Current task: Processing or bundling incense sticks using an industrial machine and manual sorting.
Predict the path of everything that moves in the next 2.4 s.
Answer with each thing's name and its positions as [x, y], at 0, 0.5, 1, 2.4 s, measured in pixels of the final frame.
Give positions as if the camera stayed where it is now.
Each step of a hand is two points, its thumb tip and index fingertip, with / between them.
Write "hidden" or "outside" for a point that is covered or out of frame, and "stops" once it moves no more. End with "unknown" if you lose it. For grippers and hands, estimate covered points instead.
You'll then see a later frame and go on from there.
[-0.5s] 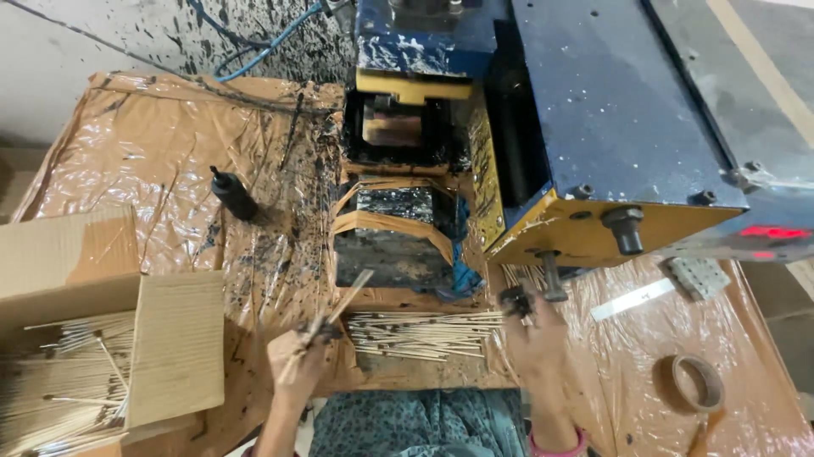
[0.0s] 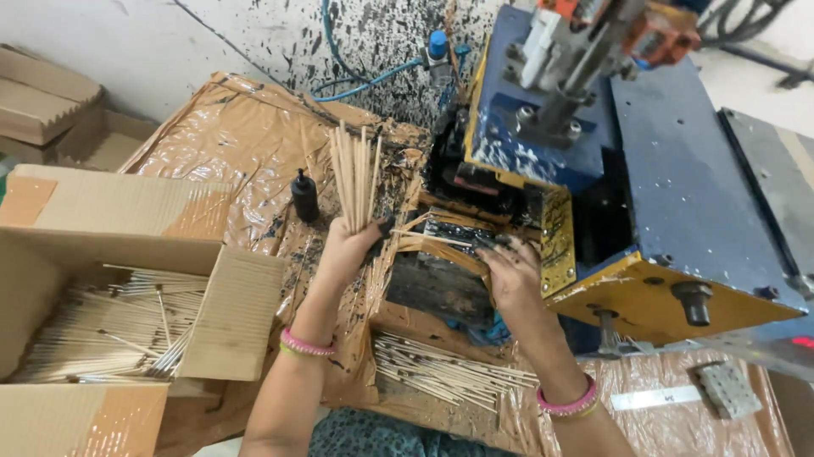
bunch of thin wooden sticks: [356, 184] [377, 174] [315, 282] [314, 315]
left hand: [383, 231]/[387, 234] [398, 215]/[400, 221] [355, 306]/[359, 304] [327, 322]/[331, 309]
right hand: [493, 271]/[482, 253] [503, 263]/[496, 249] [579, 353]/[600, 333] [579, 335]/[585, 326]

